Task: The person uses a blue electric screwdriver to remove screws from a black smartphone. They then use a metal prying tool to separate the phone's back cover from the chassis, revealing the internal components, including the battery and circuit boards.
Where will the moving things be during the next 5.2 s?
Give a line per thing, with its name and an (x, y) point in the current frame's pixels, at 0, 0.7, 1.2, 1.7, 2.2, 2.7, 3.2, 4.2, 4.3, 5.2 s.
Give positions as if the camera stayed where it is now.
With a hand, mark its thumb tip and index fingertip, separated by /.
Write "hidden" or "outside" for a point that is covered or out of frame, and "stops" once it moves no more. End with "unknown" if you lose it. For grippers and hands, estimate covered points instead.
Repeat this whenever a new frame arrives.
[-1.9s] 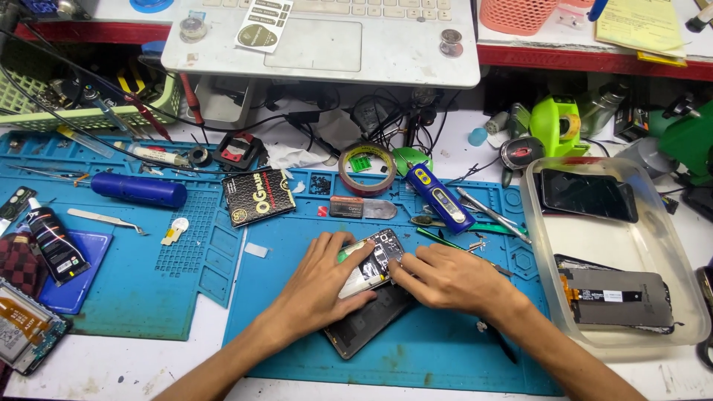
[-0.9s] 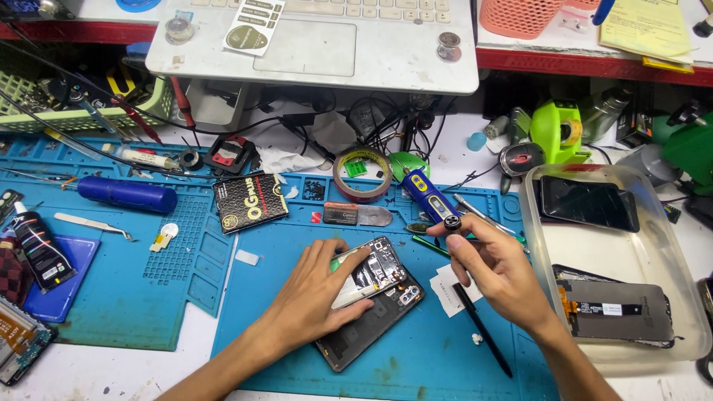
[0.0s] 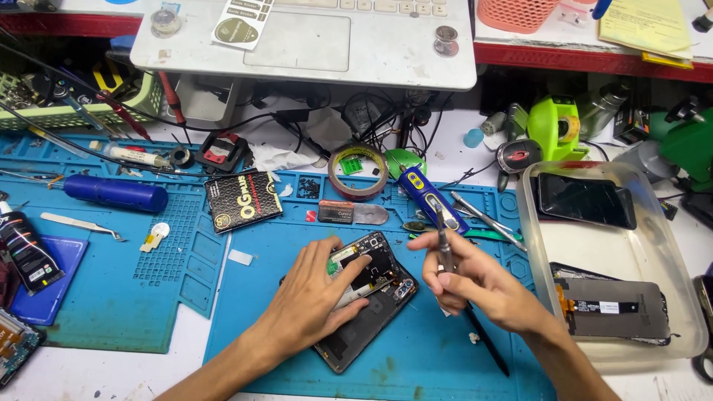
opened smartphone chassis with battery and board: (352, 274) (351, 272) (350, 272) (350, 272) (350, 271) (346, 271) (346, 273) (352, 274) (353, 273) (308, 257)
black phone back cover: (365, 322) (365, 322) (365, 322) (365, 322) (365, 322) (365, 322) (365, 322) (365, 322) (365, 322) (373, 234)
slim grey precision screwdriver: (446, 254) (424, 283) (423, 283) (424, 280) (423, 281) (409, 286) (400, 293) (387, 309) (386, 310) (382, 284)
left hand: (364, 299)/(365, 257) (363, 301)/(363, 259) (362, 301)/(363, 260) (363, 301)/(363, 260) (363, 300)/(361, 260) (363, 294)/(368, 289) (379, 321)/(365, 308) (362, 300)/(355, 260) (359, 300)/(352, 260) (316, 295)/(321, 248)
right hand: (437, 276)/(408, 245) (417, 294)/(409, 278) (413, 297)/(409, 284) (416, 294)/(417, 287) (411, 299)/(407, 288) (403, 306)/(401, 295) (389, 287)/(384, 271) (386, 277)/(376, 274) (393, 282)/(380, 272) (386, 266)/(384, 263)

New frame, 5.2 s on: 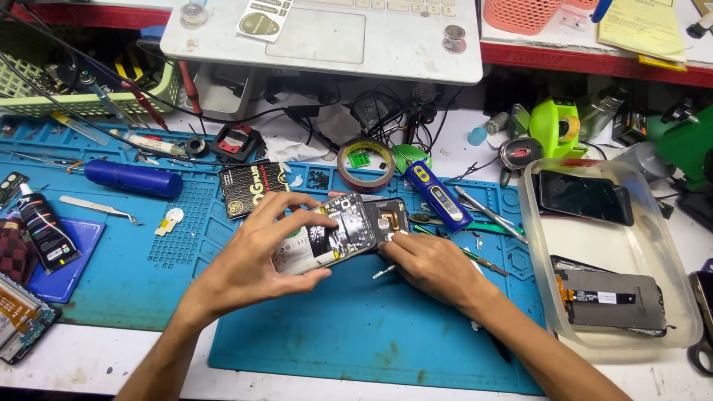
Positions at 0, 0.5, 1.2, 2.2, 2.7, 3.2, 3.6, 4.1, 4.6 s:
opened smartphone chassis with battery and board: (321, 237) (358, 289) (372, 283) (373, 285) (363, 287) stops
black phone back cover: (381, 221) (355, 218) stops
slim grey precision screwdriver: (388, 271) (406, 266) (439, 258) (406, 237) (392, 239) (394, 229) (396, 237) (395, 233) (409, 226)
left hand: (327, 274)/(333, 229) (354, 324)/(361, 282) (380, 319)/(374, 281) (385, 319)/(373, 276) (367, 213)/(386, 203) (357, 229)/(372, 220) (371, 258)/(374, 253) (371, 260)/(374, 255) (373, 253)/(370, 256)
right hand: (391, 254)/(390, 251) (456, 235)/(427, 201) (421, 268)/(419, 253) (389, 258)/(420, 230) (389, 245)/(400, 237) (390, 231)/(390, 217) (391, 255)/(413, 236) (395, 250)/(407, 229) (422, 230)/(438, 213)

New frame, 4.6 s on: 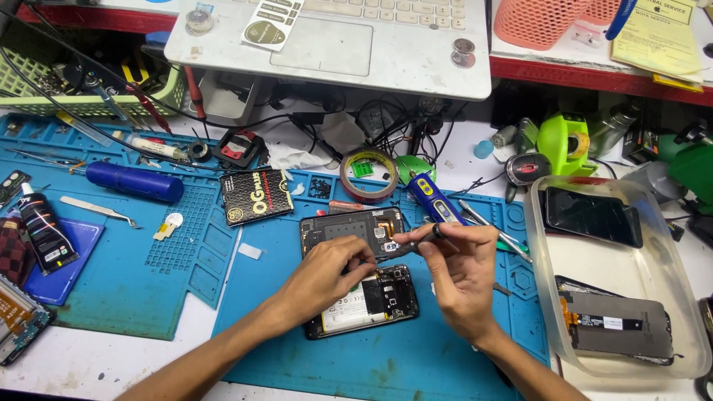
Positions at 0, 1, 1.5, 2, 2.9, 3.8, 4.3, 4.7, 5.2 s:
slim grey precision screwdriver: (412, 244) (382, 248) (383, 251) (393, 265) (424, 248) (415, 245) (417, 243) (420, 253) (428, 244)
left hand: (375, 267)/(371, 269) (386, 275)/(381, 263) (391, 277)/(398, 259) (397, 283)/(400, 271) (374, 253)/(378, 253) (378, 242)/(389, 239) (379, 251)/(386, 249) (382, 260)/(386, 256) (388, 273)/(390, 259)

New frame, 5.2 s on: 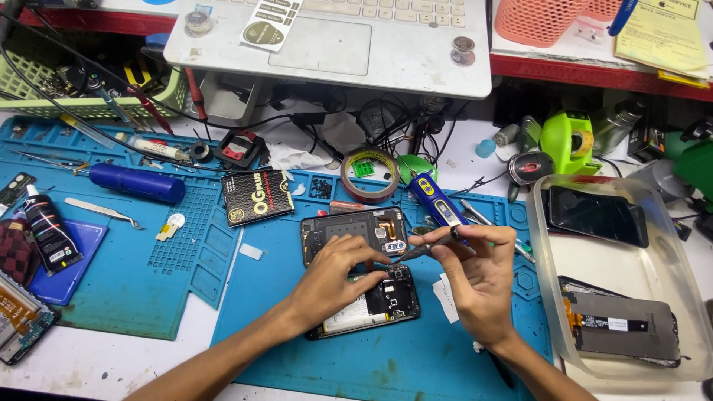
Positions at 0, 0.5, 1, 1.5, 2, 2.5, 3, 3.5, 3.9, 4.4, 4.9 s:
slim grey precision screwdriver: (426, 247) (423, 250) (429, 250) (431, 253) (429, 253) (419, 261) (427, 254) (432, 251) (430, 250) (433, 252) (421, 250)
left hand: (388, 276)/(389, 262) (394, 282)/(379, 280) (393, 282)/(378, 274) (391, 280)/(377, 273) (387, 276)/(381, 269) (378, 268)/(374, 251) (380, 269)/(374, 253) (391, 290)/(384, 266) (394, 338)/(386, 266) (390, 331)/(389, 265) (390, 330)/(388, 265)
right hand: (438, 254)/(459, 231) (436, 255)/(458, 233) (433, 256)/(449, 239) (432, 258)/(452, 240) (432, 252)/(449, 239) (415, 275)/(427, 261) (426, 266)/(441, 249) (439, 248)/(452, 240) (435, 253)/(444, 239) (426, 258)/(452, 244) (423, 259)/(426, 244)

